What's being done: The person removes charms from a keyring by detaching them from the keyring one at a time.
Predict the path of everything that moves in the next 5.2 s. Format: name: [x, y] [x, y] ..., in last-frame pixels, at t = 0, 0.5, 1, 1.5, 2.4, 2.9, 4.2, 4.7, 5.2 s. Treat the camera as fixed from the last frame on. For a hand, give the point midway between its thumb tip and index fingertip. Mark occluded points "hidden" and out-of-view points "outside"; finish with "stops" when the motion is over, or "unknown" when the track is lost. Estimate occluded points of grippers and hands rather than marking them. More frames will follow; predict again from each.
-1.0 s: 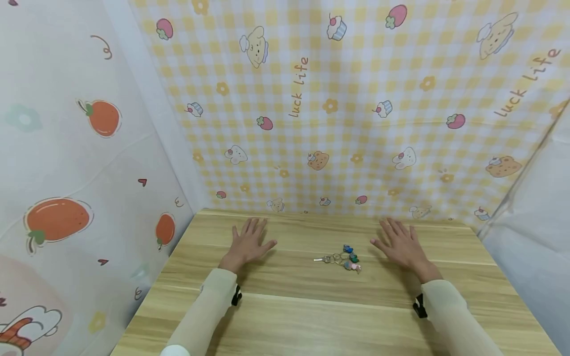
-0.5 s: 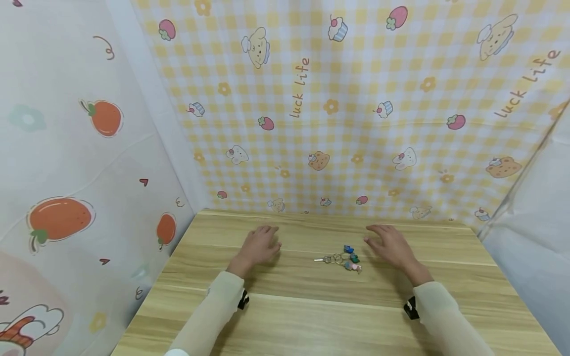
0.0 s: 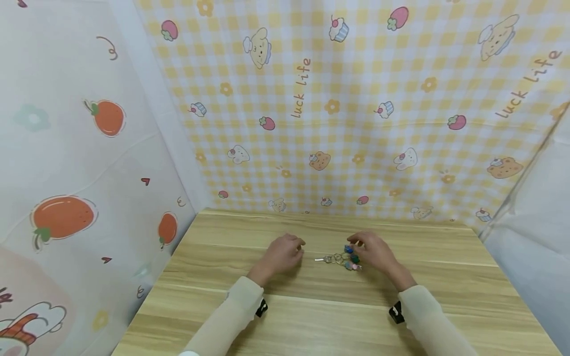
keyring with blue and green charms: [348, 255] [343, 257] [340, 259] [340, 259] [339, 259] [338, 260] [327, 254] stops
pink and pale blue figure charm: [353, 267] [353, 267] hidden hidden hidden [343, 265] [331, 256] stops
left hand: [300, 250] [321, 257] [331, 263] [333, 263] [330, 262] [325, 256] [324, 243] stops
right hand: [347, 245] [338, 253] [338, 260] [338, 261] [337, 259] [335, 254] [329, 242] [325, 249] [330, 247]

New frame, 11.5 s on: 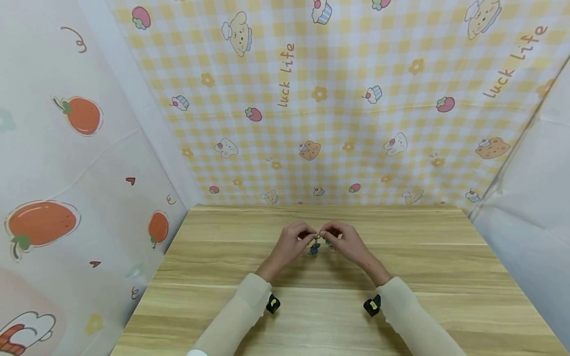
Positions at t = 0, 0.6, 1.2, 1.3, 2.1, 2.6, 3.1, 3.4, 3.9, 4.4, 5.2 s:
pink and pale blue figure charm: [332, 247] [335, 241] [337, 236] [337, 236] [335, 234] [335, 235] [336, 237] hidden hidden hidden [307, 251]

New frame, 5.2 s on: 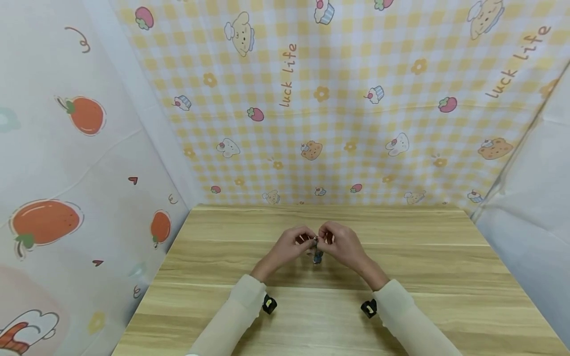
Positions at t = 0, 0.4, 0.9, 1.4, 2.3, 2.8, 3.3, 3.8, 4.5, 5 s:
pink and pale blue figure charm: [309, 251] [306, 248] [302, 243] [298, 239] [298, 239] [299, 241] [303, 245] [304, 261] stops

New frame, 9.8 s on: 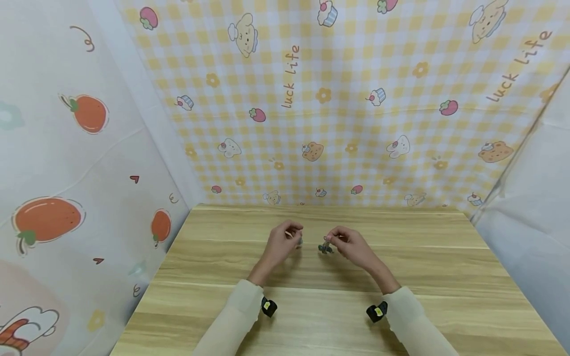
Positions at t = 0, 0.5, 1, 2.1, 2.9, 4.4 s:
pink and pale blue figure charm: [299, 242] [297, 235] [291, 227] [267, 226] [263, 230] hidden
left hand: [299, 232] [294, 225] [288, 217] [262, 218] [248, 225] [272, 224]
right hand: [325, 240] [330, 238] stops

